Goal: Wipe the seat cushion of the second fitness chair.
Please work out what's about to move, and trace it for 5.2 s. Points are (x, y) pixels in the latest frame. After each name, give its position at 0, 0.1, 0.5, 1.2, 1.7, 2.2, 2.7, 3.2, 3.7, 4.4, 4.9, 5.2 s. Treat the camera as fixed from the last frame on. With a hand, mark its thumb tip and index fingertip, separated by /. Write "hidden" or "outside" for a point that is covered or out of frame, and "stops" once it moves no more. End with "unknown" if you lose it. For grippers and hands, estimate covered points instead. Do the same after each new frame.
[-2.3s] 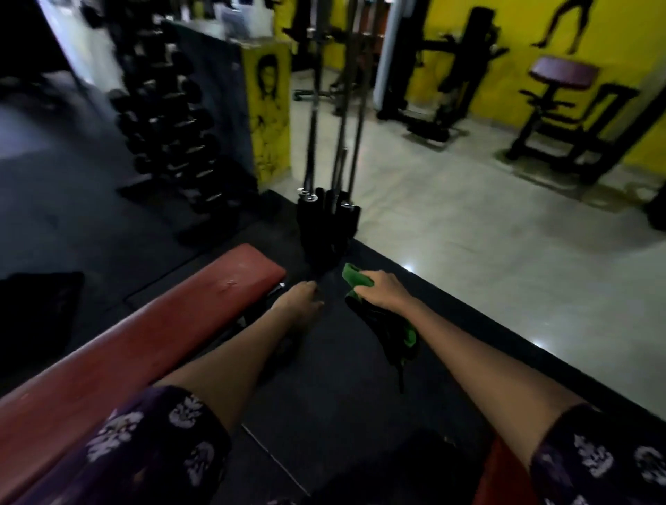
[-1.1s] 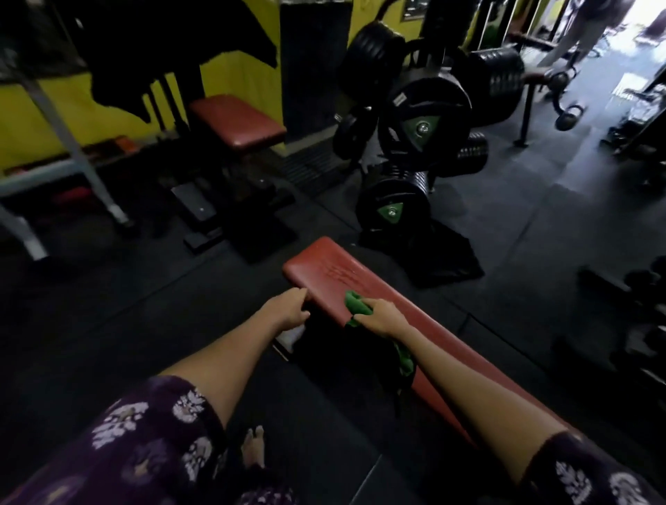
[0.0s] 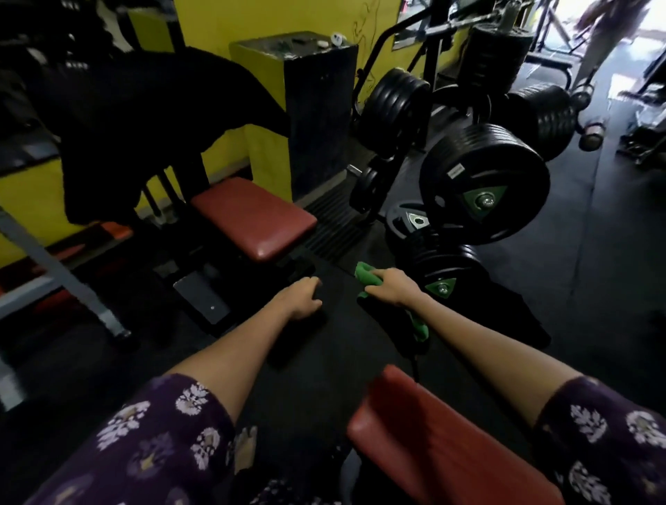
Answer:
green and black cleaning cloth: (392, 305) (384, 287) (365, 249) (467, 268) (541, 301) (544, 341) (640, 458) outside outside outside outside outside
left hand: (319, 297)/(316, 280) (313, 281)/(312, 265) (305, 224)/(309, 214) (426, 214)/(436, 210) (512, 240)/(531, 242) (569, 284)/(590, 294) outside outside outside outside outside outside
right hand: (363, 285)/(367, 270) (358, 268)/(362, 255) (346, 227)/(360, 220) (465, 240)/(483, 243) (546, 273)/(568, 285) (571, 321)/(591, 346) outside outside outside outside outside outside

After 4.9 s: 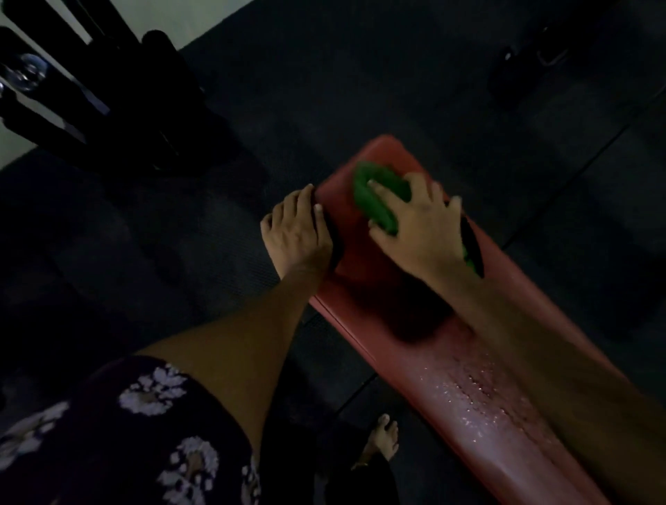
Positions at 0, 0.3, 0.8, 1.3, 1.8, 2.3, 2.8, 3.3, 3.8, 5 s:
green and black cleaning cloth: (414, 219) (390, 223) (358, 314) (409, 321) (463, 305) (387, 334) (416, 386) (478, 381) (544, 391) (508, 489)
left hand: (316, 205)/(308, 194) (317, 202)/(313, 186) (319, 206)/(316, 171) (350, 209)/(361, 176) (351, 208)/(361, 178) (347, 208)/(358, 177) (431, 262)/(450, 224) (448, 286)/(465, 254) (458, 288)/(467, 249) (461, 299)/(465, 248)
right hand: (370, 222)/(375, 176) (344, 223)/(357, 175) (310, 325)/(335, 265) (392, 290)/(436, 256) (451, 261)/(502, 247) (357, 325)/(411, 296) (373, 379)/(431, 354) (472, 344)/(524, 329) (536, 340)/(585, 330) (488, 450)/(551, 468)

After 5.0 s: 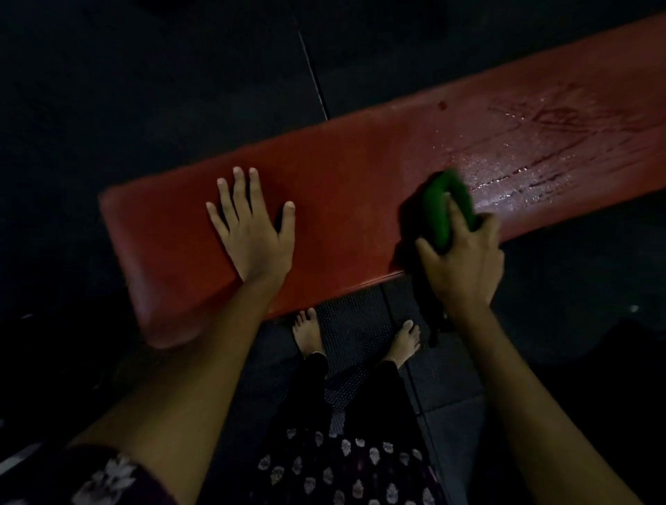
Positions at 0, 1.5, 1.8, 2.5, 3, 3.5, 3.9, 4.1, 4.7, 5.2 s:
green and black cleaning cloth: (447, 239) (520, 140) (488, 197) (605, 198) (562, 160) (572, 113) (629, 120) (566, 166) outside outside
left hand: (286, 200)/(245, 170) (372, 156)/(346, 121) (363, 154)/(339, 118) (480, 138)/(464, 99) (486, 141)/(463, 105) (483, 140)/(461, 105) (478, 137)/(457, 103) (479, 142)/(456, 106) (566, 122)/(567, 77) (572, 126)/(559, 88)
right hand: (415, 239)/(450, 195) (476, 123)/(514, 81) (454, 198)/(475, 140) (570, 184)/(612, 149) (527, 157)/(555, 103) (530, 101)/(557, 53) (594, 99)/(634, 63) (536, 163)/(566, 108) (656, 153)/outside (651, 115)/outside

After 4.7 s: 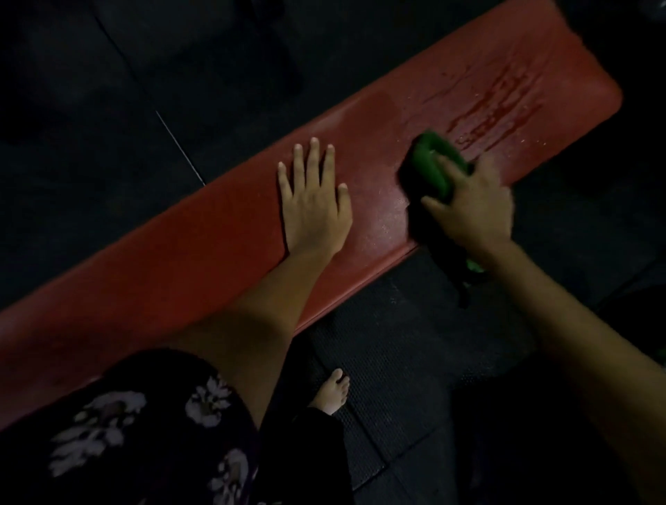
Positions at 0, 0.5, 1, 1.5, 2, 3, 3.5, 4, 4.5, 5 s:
green and black cleaning cloth: (452, 198) (446, 157) (424, 139) (426, 115) (444, 166) (535, 89) (539, 53) (528, 42) (596, 97) (559, 56)
left hand: (338, 182)/(322, 142) (345, 185)/(326, 150) (343, 187)/(325, 152) (343, 186)/(323, 154) (374, 134)/(356, 115) (438, 109)/(417, 84) (437, 110)/(414, 80) stops
right hand: (433, 186)/(455, 143) (417, 152)/(428, 102) (399, 130)/(404, 79) (392, 108)/(399, 60) (430, 171)/(431, 112) (509, 86)/(520, 38) (507, 43)/outside (498, 27)/outside (580, 63)/(617, 53) (546, 36)/(576, 9)

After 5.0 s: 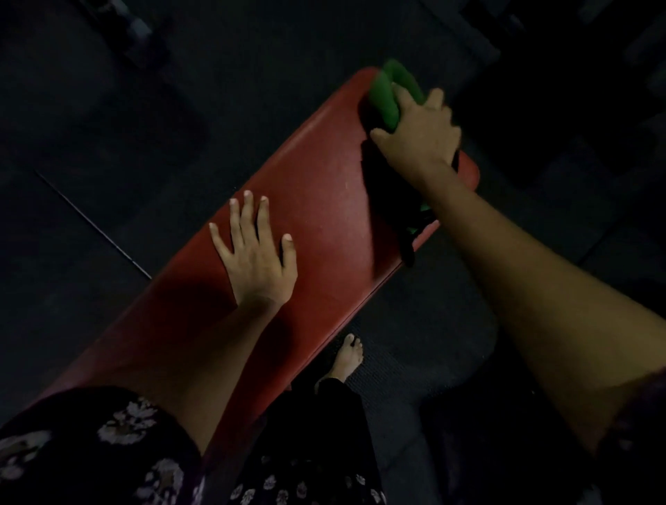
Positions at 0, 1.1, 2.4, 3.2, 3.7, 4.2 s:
green and black cleaning cloth: (408, 141) (365, 213) (361, 213) (279, 281) (386, 292) (445, 236)
left hand: (283, 232)/(258, 199) (287, 234)/(262, 202) (233, 304)/(212, 269) (207, 326)/(178, 300) (342, 258)/(328, 220) (345, 257)/(335, 220)
right hand: (386, 127)/(414, 87) (333, 221)/(341, 166) (321, 212)/(341, 165) (267, 289)/(257, 234) (373, 275)/(419, 256) (433, 228)/(467, 210)

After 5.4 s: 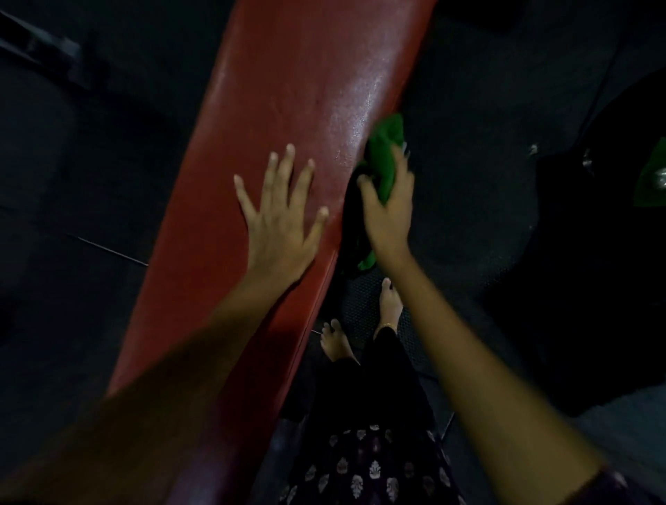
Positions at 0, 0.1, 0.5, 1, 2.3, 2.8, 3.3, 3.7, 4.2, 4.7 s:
green and black cleaning cloth: (375, 185) (369, 204) (363, 221) (370, 194) (317, 328) (297, 390) (284, 416) (270, 440) (266, 453) (247, 503)
left hand: (324, 210)/(306, 168) (319, 235)/(305, 194) (312, 228)/(306, 190) (310, 225)/(306, 188) (265, 352)/(260, 316) (256, 370)/(256, 333) (225, 466)/(218, 427) (220, 467)/(215, 429) (222, 465)/(218, 426) outside/(178, 490)
right hand: (359, 184)/(385, 150) (357, 192)/(381, 158) (352, 217)/(375, 185) (357, 198)/(381, 166) (306, 324)/(329, 287) (288, 375)/(313, 338) (272, 408)/(296, 372) (252, 440)/(277, 402) (245, 456)/(271, 417) outside/(251, 465)

